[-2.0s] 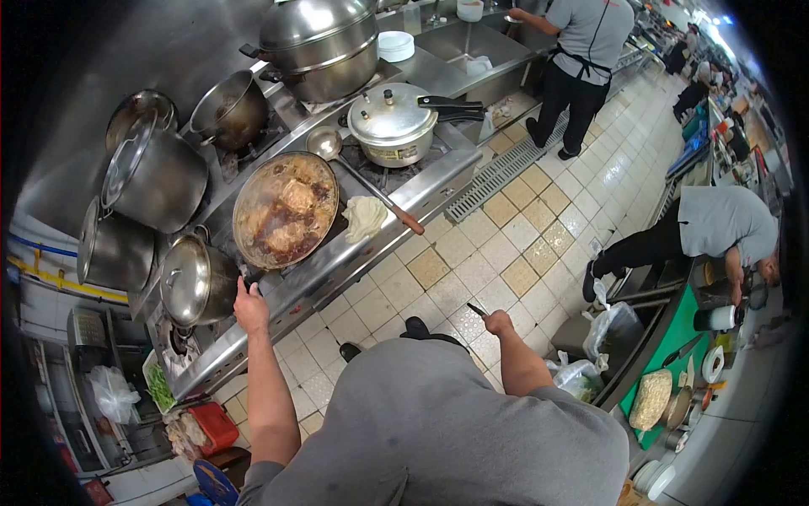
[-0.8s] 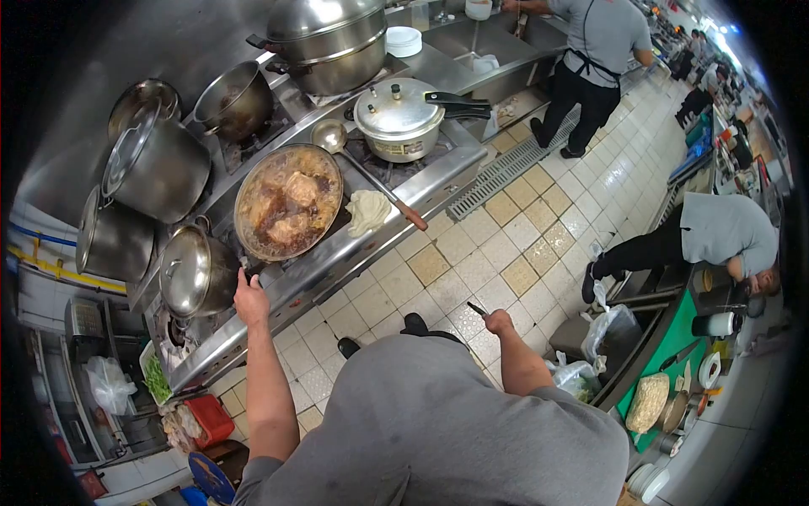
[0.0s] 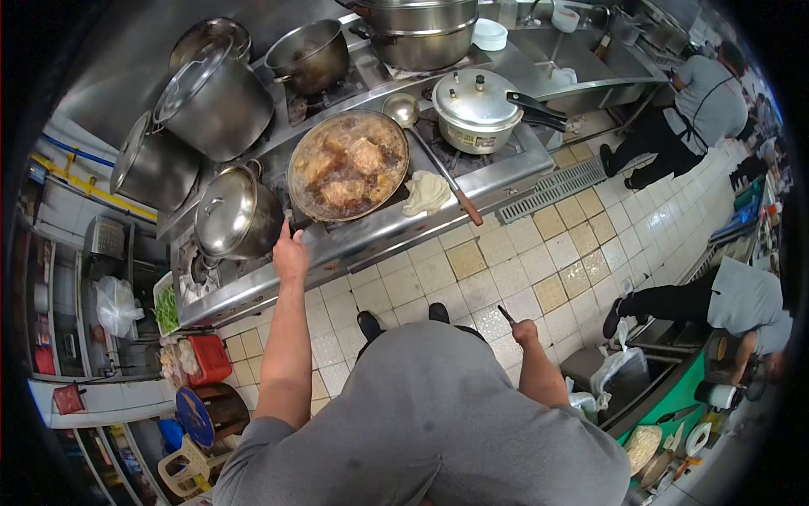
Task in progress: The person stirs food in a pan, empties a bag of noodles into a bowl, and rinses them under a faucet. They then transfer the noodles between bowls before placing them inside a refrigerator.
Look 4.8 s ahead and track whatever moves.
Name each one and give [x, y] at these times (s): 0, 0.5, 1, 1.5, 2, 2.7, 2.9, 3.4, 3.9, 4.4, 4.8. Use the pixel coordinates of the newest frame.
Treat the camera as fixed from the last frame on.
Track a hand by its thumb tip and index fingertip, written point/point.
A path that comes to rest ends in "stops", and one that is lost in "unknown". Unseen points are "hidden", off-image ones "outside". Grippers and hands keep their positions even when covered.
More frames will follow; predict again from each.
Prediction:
metal tongs: [508, 316] [506, 316] [507, 316] [476, 296] [431, 227] [359, 166] [364, 155] [372, 155] [357, 157] [365, 155] [381, 156]
large frying pan: [349, 166] [348, 167] [347, 166] [342, 166] [322, 166] [338, 159] [348, 158] [336, 159] [332, 159] [343, 158] [349, 163]
right hand: [509, 321]/[517, 328] [509, 318]/[517, 328] [510, 318]/[517, 328] [486, 301]/[487, 304] [438, 245]/[438, 244] [378, 181]/[381, 184] [385, 173]/[385, 175] [380, 163]/[379, 161] [372, 170]/[377, 164] [377, 173]/[379, 171] [395, 181]/[398, 180]

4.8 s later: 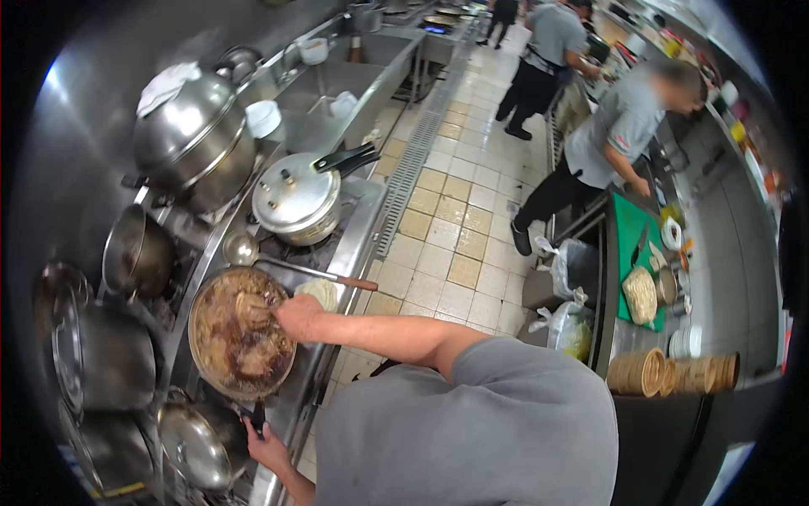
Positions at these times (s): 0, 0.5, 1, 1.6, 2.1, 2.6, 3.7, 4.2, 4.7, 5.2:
metal tongs: [264, 311] [272, 317] [253, 298] [247, 314] [251, 310] [254, 296] [265, 292] [259, 292] [253, 297] [249, 327]
browned piece of meat: [252, 310] [248, 312] [245, 317] [245, 327] [246, 324] [243, 317] [243, 324] [247, 317] stops
right hand: [292, 322]/[293, 318] [297, 326]/[296, 313] [257, 304]/[260, 295] [251, 319]/[252, 312] [255, 316]/[253, 309] [257, 305]/[258, 296] [263, 299]/[266, 291] [261, 299]/[262, 291] [260, 304]/[259, 299] [260, 333]/[258, 331]

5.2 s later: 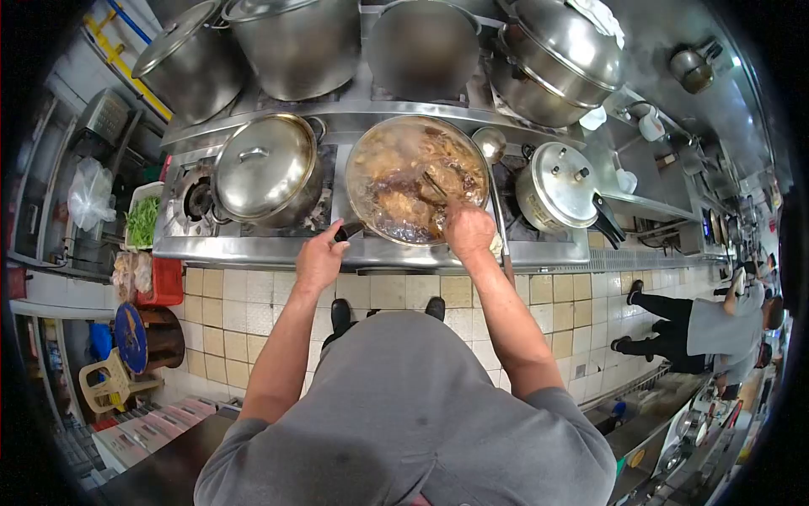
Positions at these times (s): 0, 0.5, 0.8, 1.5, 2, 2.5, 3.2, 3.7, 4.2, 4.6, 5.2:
metal tongs: [437, 190] [431, 202] [490, 231] [529, 451] [570, 461] outside stops
large frying pan: [417, 180] [417, 181] [575, 347] stops
plastic bag of noodles: hidden hidden outside outside outside outside outside [615, 486] [616, 479] stops
steel mixing bowl: hidden hidden hidden hidden [686, 424] [686, 424] [686, 424] [664, 446] [629, 456] [623, 461] [623, 461]
left hand: [347, 242]/[342, 219] [348, 241]/[342, 218] [359, 229]/[354, 203] [583, 370]/[590, 365] [544, 311]/[540, 308] [655, 348]/[654, 347] [688, 424]/[681, 423] [670, 430]/[669, 429] [634, 458]/[633, 457] [646, 491]/[644, 492] [623, 478]/[623, 477]
right hand: [453, 210]/[453, 207] [442, 219]/[445, 213] [514, 248]/[526, 237] [541, 462]/[540, 466] [582, 468]/[580, 473] [599, 505]/outside outside [623, 486]/[611, 488] [623, 481]/[612, 482] stops

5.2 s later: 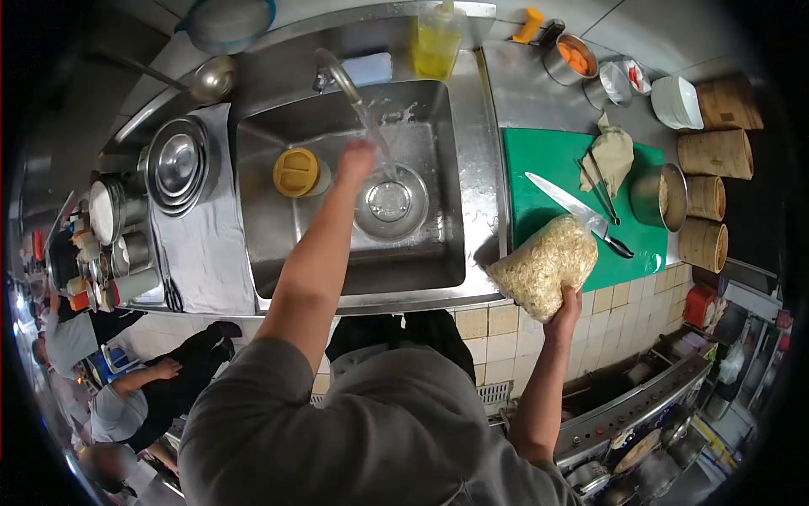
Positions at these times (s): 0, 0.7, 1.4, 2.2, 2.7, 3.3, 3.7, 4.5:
plastic bag of noodles: [547, 266] [549, 266] [395, 254] [372, 260] [373, 249] [382, 260] [387, 249] [389, 240]
steel mixing bowl: [389, 202] [400, 150] [403, 208] [396, 219] stops
left hand: [370, 147]/[360, 144] [362, 140]/[360, 139] [355, 188]/[403, 214] [371, 213]/[392, 225] [380, 218]/[386, 222] [384, 203]/[377, 216] [371, 200]/[366, 217] [369, 201]/[379, 209]
right hand: [565, 281]/[569, 263] [564, 283]/[569, 267] [427, 239]/[423, 205] [386, 219]/[381, 223] [390, 214]/[407, 225] [386, 227]/[393, 223] [417, 217]/[417, 216] [409, 214]/[410, 217]

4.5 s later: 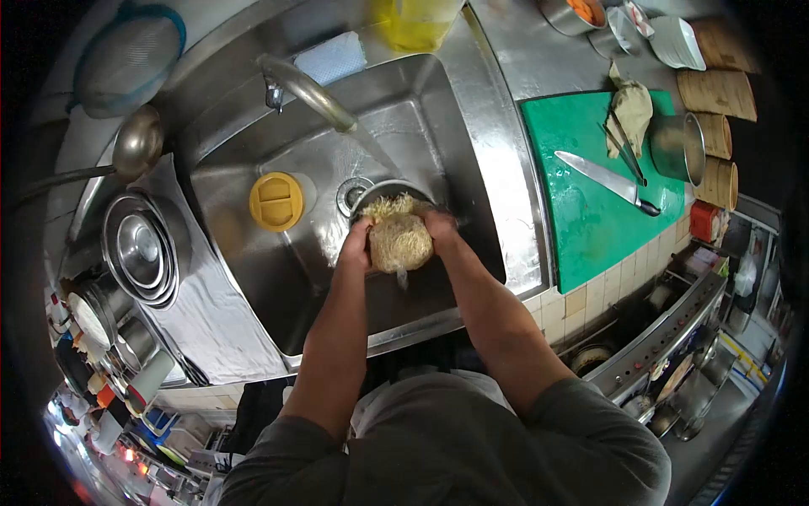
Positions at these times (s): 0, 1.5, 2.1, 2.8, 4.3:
plastic bag of noodles: [401, 243] [391, 238] [386, 232] [400, 239] [402, 225]
steel mixing bowl: [393, 211] [391, 232] [389, 222] stops
left hand: [369, 210]/[382, 214] [366, 244]/[362, 249] [352, 230]/[346, 220] [391, 257]/[373, 226] [380, 208]/[387, 204]
right hand: [415, 207]/[415, 209] [400, 250]/[412, 220] [412, 252]/[398, 229] [427, 247]/[418, 229] [420, 191]/[417, 203]

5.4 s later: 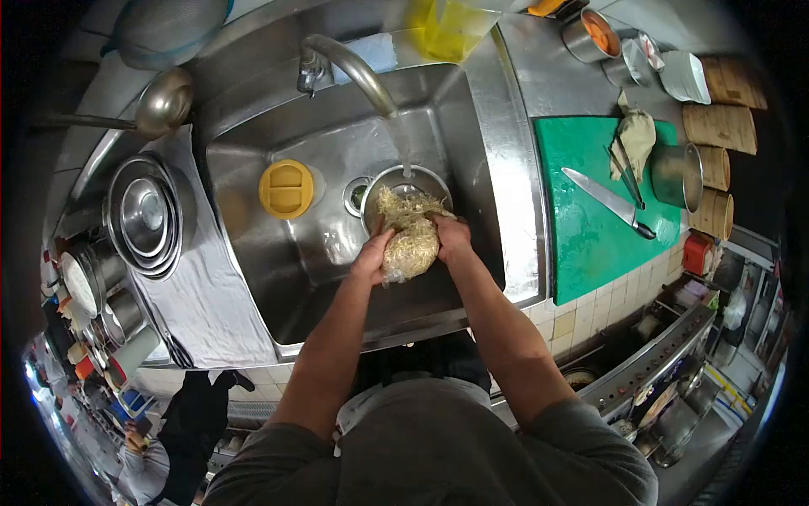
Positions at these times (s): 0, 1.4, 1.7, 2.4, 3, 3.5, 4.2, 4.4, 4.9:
plastic bag of noodles: [410, 244] [410, 241] [409, 224] [412, 231] [415, 234] [413, 232] [409, 230] [408, 233] [408, 238]
right hand: [429, 208]/[437, 209] [436, 207]/[440, 206] [432, 196]/[435, 191] [439, 197]/[435, 196] [436, 208]/[451, 195] [426, 217]/[443, 200] [434, 209]/[440, 189] [437, 209]/[439, 191] [417, 209]/[425, 202]

